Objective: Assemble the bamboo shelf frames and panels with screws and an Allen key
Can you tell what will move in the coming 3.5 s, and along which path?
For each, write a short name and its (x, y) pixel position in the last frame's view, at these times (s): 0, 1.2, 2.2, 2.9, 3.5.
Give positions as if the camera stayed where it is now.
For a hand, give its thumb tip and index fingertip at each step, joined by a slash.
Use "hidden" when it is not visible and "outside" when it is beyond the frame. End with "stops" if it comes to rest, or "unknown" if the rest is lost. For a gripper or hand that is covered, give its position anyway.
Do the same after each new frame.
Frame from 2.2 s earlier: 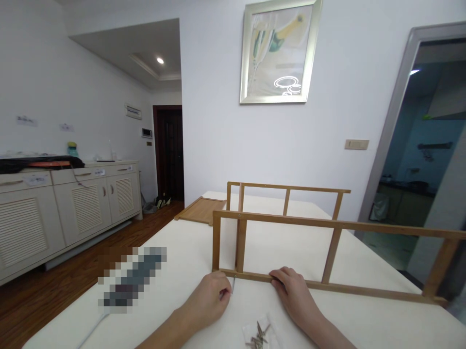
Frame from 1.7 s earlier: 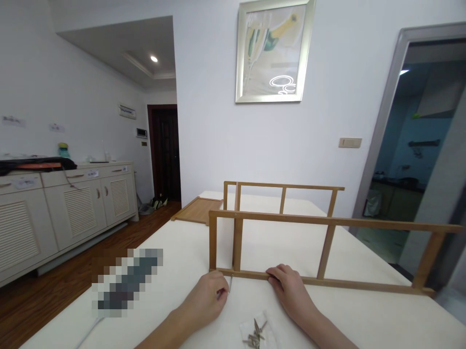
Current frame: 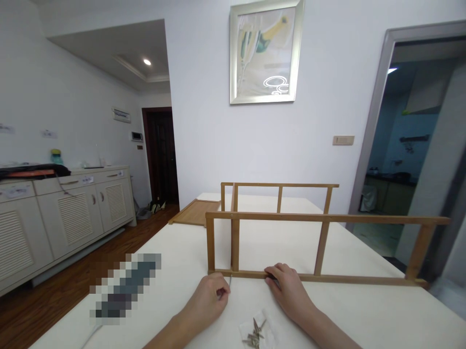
left hand: (222, 292)/(230, 298) (222, 290)/(225, 295) (224, 295)/(224, 300) (222, 299)/(222, 301) (231, 304)/(230, 313)

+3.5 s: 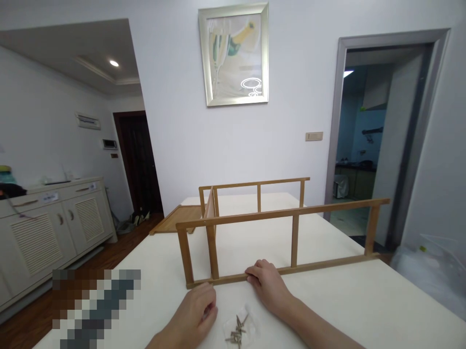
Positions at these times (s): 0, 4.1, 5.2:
left hand: (212, 307)/(211, 316) (219, 299)/(224, 301) (216, 299)/(223, 305)
right hand: (252, 276)/(245, 277) (288, 321)/(280, 301) (243, 292)/(234, 290)

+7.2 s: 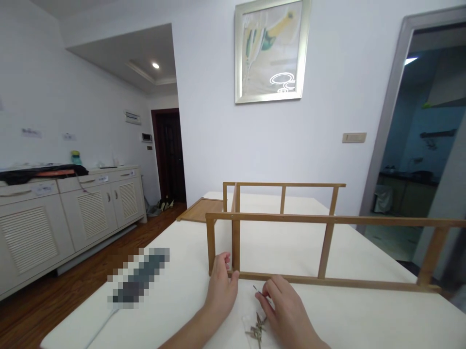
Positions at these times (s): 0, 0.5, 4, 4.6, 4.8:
bamboo shelf frame assembly: (287, 232) (287, 230) (299, 213) stops
bamboo shelf panel: (203, 209) (203, 209) (254, 133) (296, 197) (300, 205)
left hand: (232, 270)/(231, 255) (240, 256)/(233, 237) (223, 144)/(222, 152) (263, 183)/(257, 190) (269, 187)/(264, 194)

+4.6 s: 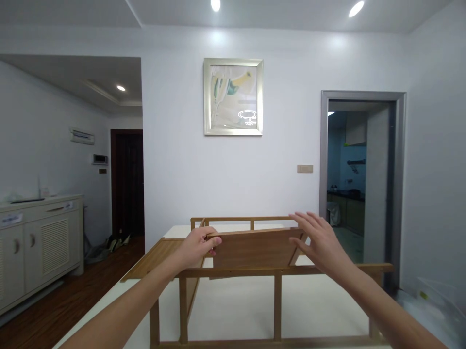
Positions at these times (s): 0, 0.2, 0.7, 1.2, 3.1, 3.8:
bamboo shelf frame assembly: (258, 276) (258, 276) (258, 273) (257, 262) hidden (248, 253)
bamboo shelf panel: (255, 252) (260, 259) (284, 263) (286, 259) (306, 285) hidden
left hand: (221, 238)/(215, 246) (228, 240)/(224, 247) (243, 279)/(235, 277) (243, 255)/(233, 259) unknown
right hand: (295, 233)/(291, 217) (294, 243)/(295, 247) (306, 247)/(311, 252) (308, 242)/(313, 248) (333, 267)/(336, 265) unknown

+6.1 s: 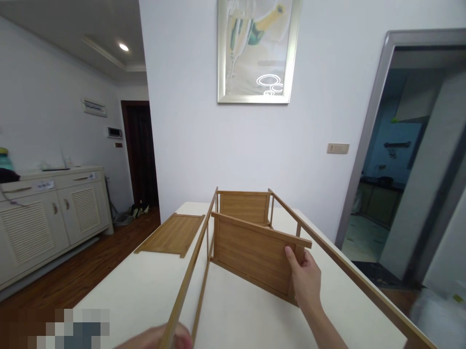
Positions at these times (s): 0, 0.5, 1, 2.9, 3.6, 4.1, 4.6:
bamboo shelf panel: (256, 258) (256, 253) (256, 252) (248, 249) (255, 249) stops
right hand: (288, 247)/(289, 247) (285, 278)/(289, 271) (289, 271)/(296, 261) unknown

